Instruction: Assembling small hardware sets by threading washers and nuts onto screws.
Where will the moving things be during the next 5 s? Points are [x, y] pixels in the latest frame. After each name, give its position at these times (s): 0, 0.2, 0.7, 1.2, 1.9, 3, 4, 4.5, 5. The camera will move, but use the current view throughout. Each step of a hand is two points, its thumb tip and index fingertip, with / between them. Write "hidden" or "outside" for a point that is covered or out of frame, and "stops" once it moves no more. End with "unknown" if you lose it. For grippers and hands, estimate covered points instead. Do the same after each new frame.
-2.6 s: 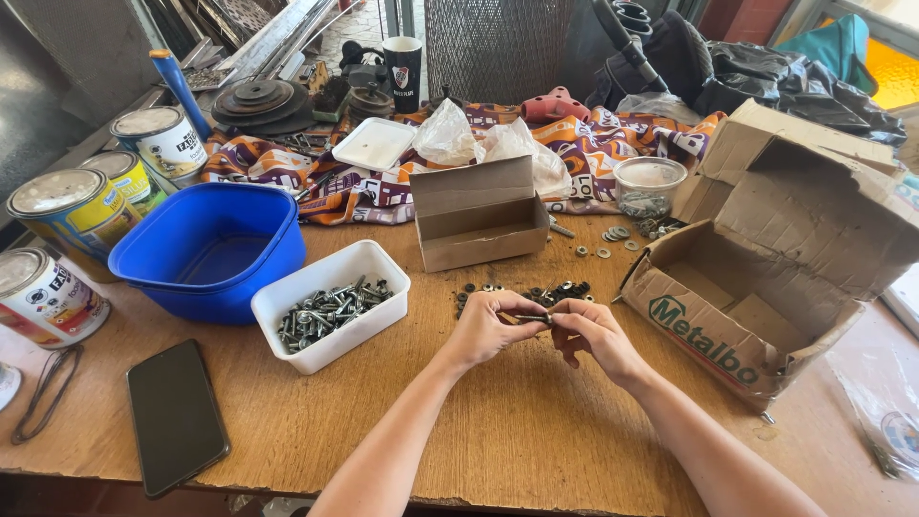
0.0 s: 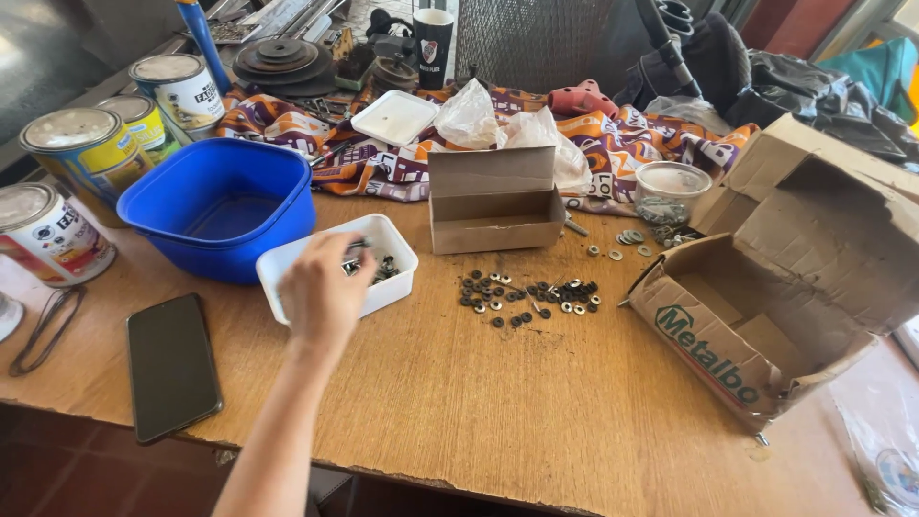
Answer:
silver hex-head screw: hidden hidden hidden hidden [662, 261] [558, 295] [552, 296] [554, 298] [556, 304]
small black washer: hidden hidden hidden [498, 283] [546, 279] [544, 287] [544, 291] [544, 296] [547, 302]
left hand: [368, 255]/[365, 242] [329, 271]/[322, 261] [478, 303]/[481, 311] [486, 287]/[499, 284] [541, 285]/[544, 266] [541, 296]/[543, 280] [544, 303]/[542, 284] [545, 305]/[541, 288] [548, 312]/[544, 292]

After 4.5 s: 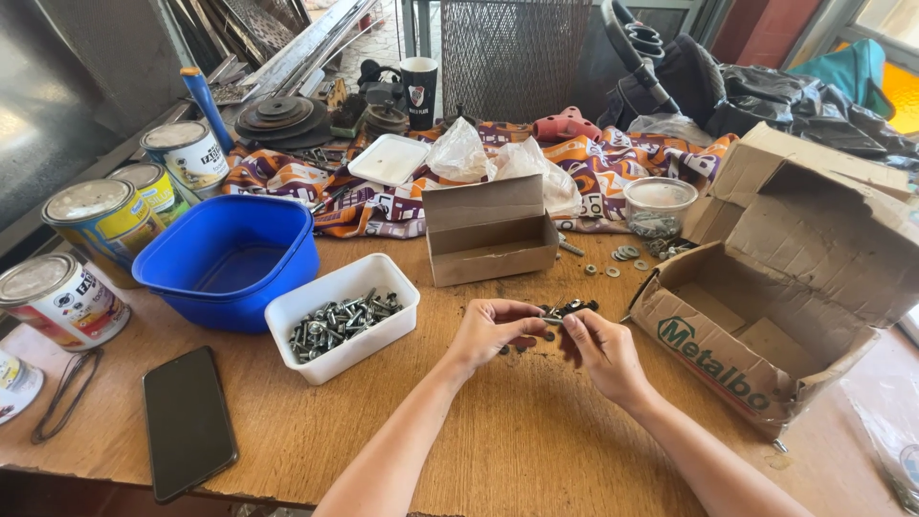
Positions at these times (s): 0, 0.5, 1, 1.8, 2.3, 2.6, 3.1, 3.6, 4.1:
silver hex-head screw: [554, 320] [557, 326] [554, 320] [552, 327] [550, 326] [548, 320] [537, 301] [544, 310] [551, 323]
left hand: [546, 328]/[541, 312] [549, 335]/[544, 315] [547, 332]/[543, 310] [552, 335]/[550, 315] [551, 337]/[550, 318] [544, 327]/[541, 313] [531, 307]/[533, 298] [535, 310]/[536, 305] [550, 332]/[548, 315]
right hand: [565, 320]/[564, 336] [572, 316]/[567, 344] [570, 320]/[563, 332] [560, 327]/[562, 351] [560, 327]/[561, 340] [580, 286]/[583, 291] [677, 167]/[687, 183] [559, 319]/[553, 292] [562, 323]/[564, 330]

